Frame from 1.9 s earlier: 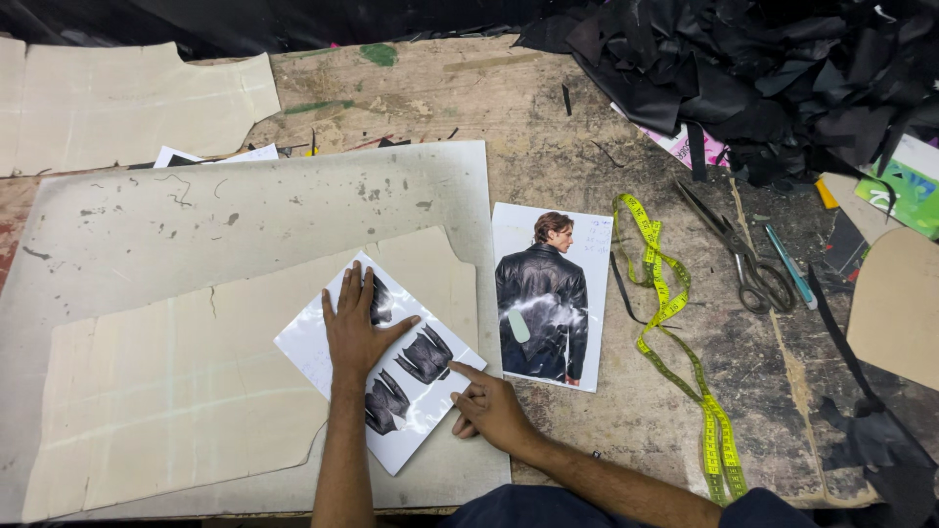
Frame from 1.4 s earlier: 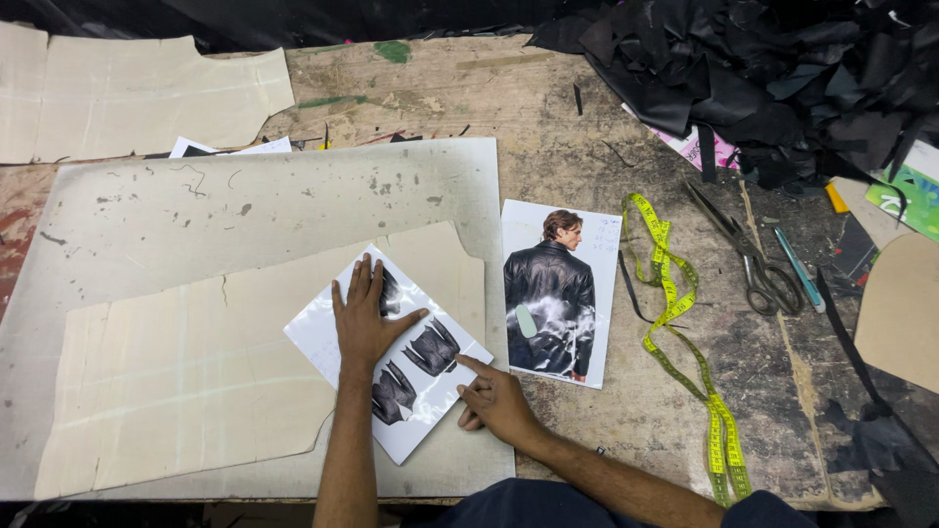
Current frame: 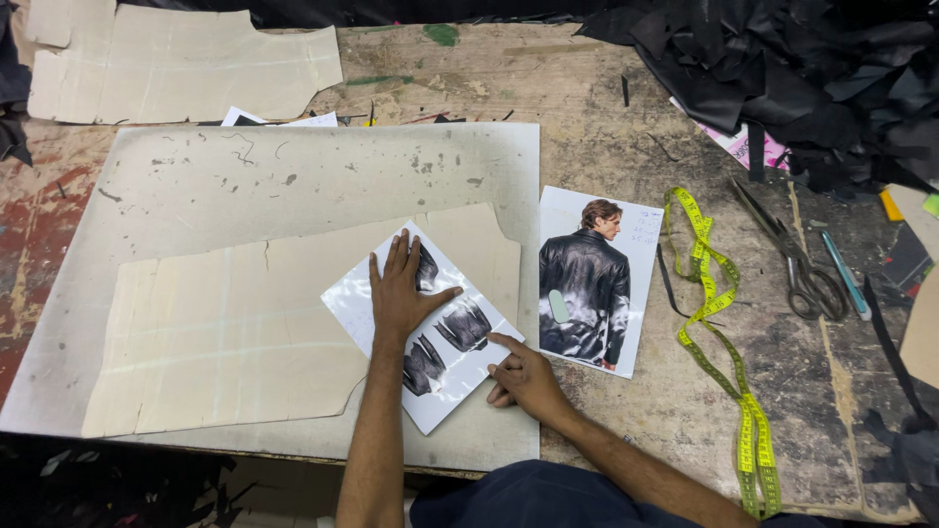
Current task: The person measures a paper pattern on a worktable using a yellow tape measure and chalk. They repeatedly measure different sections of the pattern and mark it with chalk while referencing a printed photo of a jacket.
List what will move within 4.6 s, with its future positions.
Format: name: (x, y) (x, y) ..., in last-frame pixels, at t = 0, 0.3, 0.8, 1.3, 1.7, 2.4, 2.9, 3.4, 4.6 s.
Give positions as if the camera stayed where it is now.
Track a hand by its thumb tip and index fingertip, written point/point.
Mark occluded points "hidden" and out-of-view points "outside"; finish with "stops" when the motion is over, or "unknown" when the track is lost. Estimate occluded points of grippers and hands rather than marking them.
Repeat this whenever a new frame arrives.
right hand: (492, 371)/(491, 335) (493, 369)/(493, 335) (445, 403)/(453, 363) (494, 365)/(484, 357) (495, 363)/(486, 357) (500, 367)/(488, 357) (559, 343)/(559, 327) (547, 324)/(559, 301) (488, 312)/(483, 296)

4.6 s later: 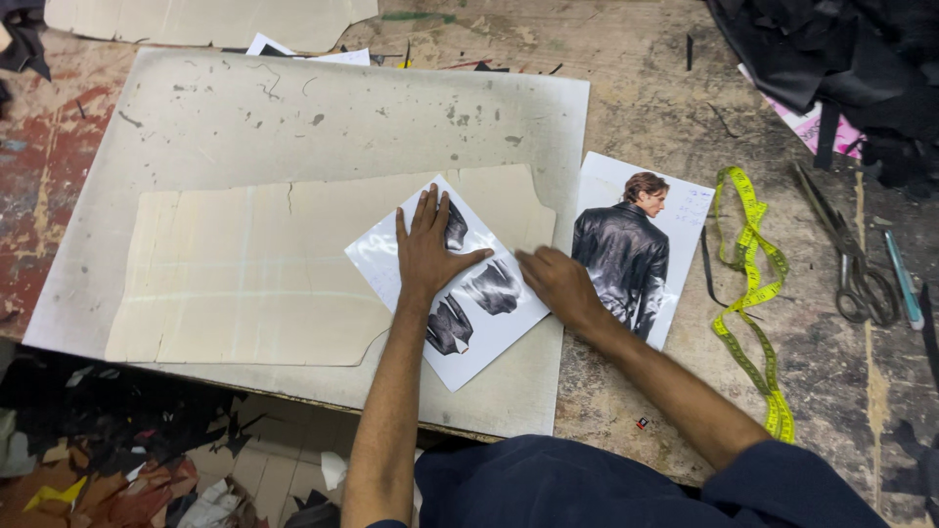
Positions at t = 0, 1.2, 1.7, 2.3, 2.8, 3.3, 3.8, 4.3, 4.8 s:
printed sheet with three jacket pictures: (448, 282) (448, 284) (428, 320) (424, 312) (445, 337) (724, 161) (672, 160) (639, 168) (640, 184)
pale green tailor's chalk: hidden (608, 321) (633, 329) stops
left hand: (494, 257)/(442, 194) (492, 258)/(440, 194) (430, 288)/(367, 241) (423, 283)/(385, 222) (449, 275)/(436, 243) (576, 210)/(560, 140) (580, 351)/(571, 279) (550, 337)/(579, 269) (510, 384)/(512, 358)
right hand: (523, 272)/(519, 254) (610, 327)/(610, 315) (651, 351)/(649, 331) (530, 367)/(531, 319) (514, 370)/(520, 349) (763, 213)/(783, 193) (722, 192)/(742, 156) (672, 178)/(687, 141) (807, 269)/(812, 242)

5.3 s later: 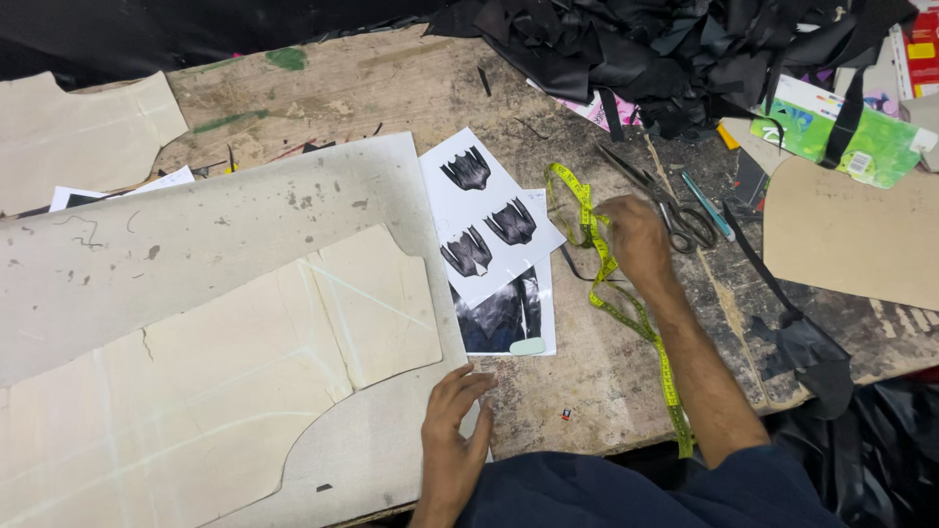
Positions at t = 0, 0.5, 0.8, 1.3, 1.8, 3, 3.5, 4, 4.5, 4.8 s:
yellow tape measure: (612, 290) (612, 290) (617, 279) (565, 328) (489, 434) outside (387, 476) (446, 399) (436, 358) (432, 350)
left hand: (489, 407)/(493, 387) (486, 434)/(488, 419) (517, 441)/(521, 421) (545, 463)/(532, 383) outside (358, 472)/(392, 465) (340, 404)/(372, 381) (390, 273)/(398, 267) (397, 256)/(405, 250) (405, 268)/(396, 250)
right hand: (619, 221)/(596, 213) (638, 257)/(633, 231) (627, 251)/(636, 242) (544, 462)/(525, 462) (644, 314)/(637, 311) (326, 520)/(332, 527) (422, 444)/(405, 424) (453, 387)/(457, 376) (443, 381)/(436, 356) (441, 375)/(436, 358)

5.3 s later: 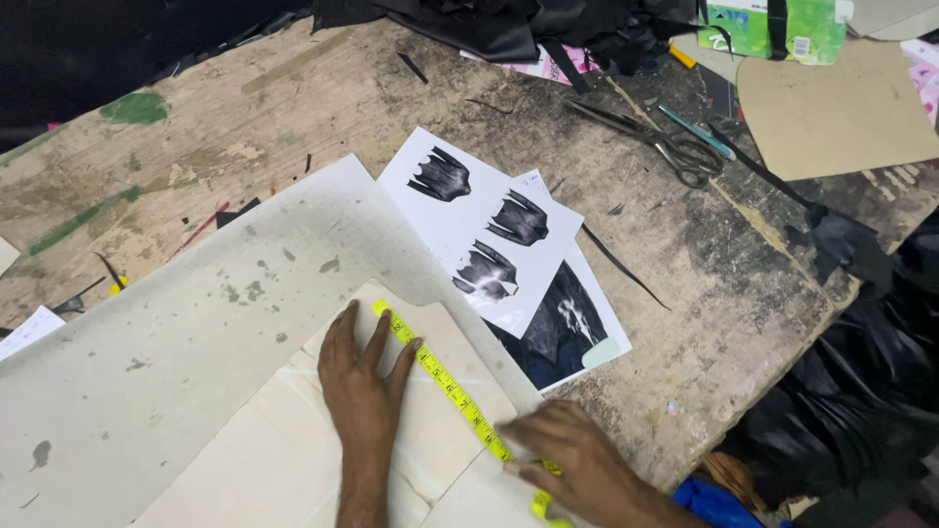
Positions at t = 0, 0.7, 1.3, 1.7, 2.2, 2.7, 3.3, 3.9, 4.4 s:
printed sheet with three jacket pictures: (481, 230) (498, 221) (442, 241) (437, 241) (480, 234) stops
yellow tape measure: (469, 414) (459, 387) (458, 384) (457, 385) (455, 399) (448, 395) (446, 398) (458, 393) (456, 397)
right hand: (521, 457)/(510, 419) (561, 239)/(566, 234) (516, 305)/(489, 266) (519, 307)/(489, 270) (553, 376)/(562, 321) (524, 475)/(524, 454) (534, 479)/(503, 454) (540, 485)/(506, 444) (533, 492)/(502, 446)

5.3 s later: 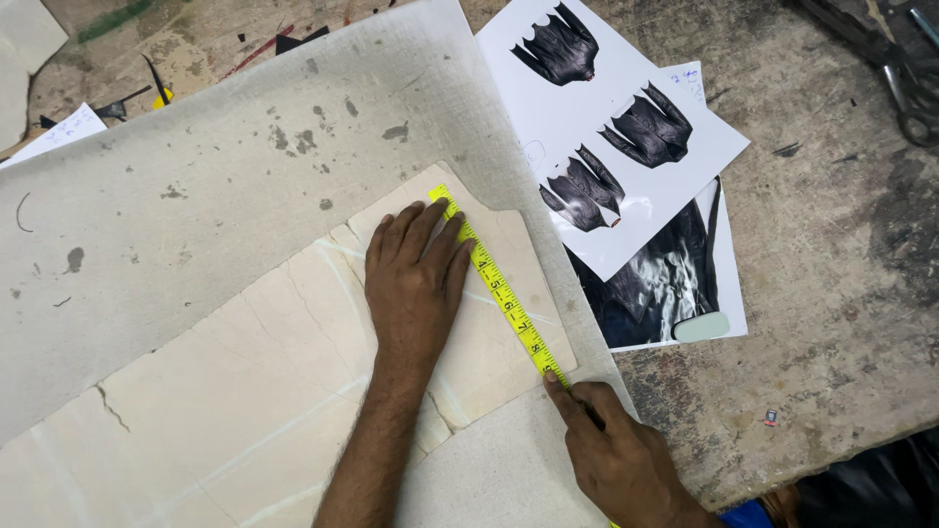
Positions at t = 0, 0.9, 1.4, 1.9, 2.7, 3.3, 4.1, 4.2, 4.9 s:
pale green tailor's chalk: (701, 327) (701, 327) (701, 327) (701, 327) (701, 327) (701, 327) (664, 333) (636, 343) (539, 370)
yellow tape measure: (515, 312) (507, 307) (507, 309) (508, 312) (506, 305) (527, 357) (544, 402) (542, 403) (528, 395)
left hand: (468, 243)/(453, 217) (482, 255)/(437, 209) (493, 270)/(451, 213) (498, 275)/(451, 211) (524, 325)/(444, 200) (519, 327)/(506, 301) (539, 392)/(510, 333) (536, 391)/(505, 330) (529, 395)/(497, 333)
right hand: (570, 431)/(554, 384) (570, 428)/(553, 379) (567, 429)/(548, 380) (566, 429)/(546, 378) (553, 425)/(543, 370) (558, 410)/(544, 371) (677, 352)/(675, 325) (645, 353)/(642, 333) (573, 371)/(543, 360)

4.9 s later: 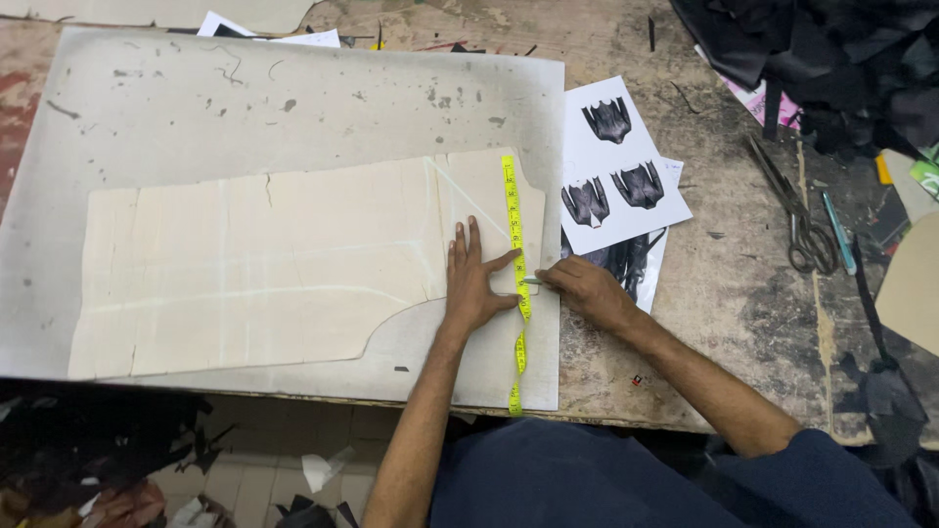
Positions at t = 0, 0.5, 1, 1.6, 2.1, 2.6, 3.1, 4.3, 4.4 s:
pale green tailor's chalk: (534, 280) (533, 279) (536, 279) (572, 254) (568, 263) (554, 261) (548, 267) (579, 236) (579, 236)
yellow tape measure: (521, 282) (521, 277) (523, 275) (526, 270) (537, 251) (617, 319) (617, 319) (539, 279) (537, 276)
left hand: (519, 303)/(518, 251) (513, 302)/(513, 248) (512, 304)/(513, 250) (518, 298)/(517, 246) (542, 314)/(504, 292) (564, 323)/(569, 315) (550, 315)/(552, 310) (526, 264)/(527, 255) (518, 240)/(521, 235)
right hand: (554, 291)/(539, 271) (552, 289)/(535, 271) (546, 288)/(535, 273) (577, 264)/(573, 248) (572, 272)/(568, 252) (557, 269)/(548, 252) (552, 273)/(544, 258) (548, 310)/(529, 327) (545, 305)/(527, 321)

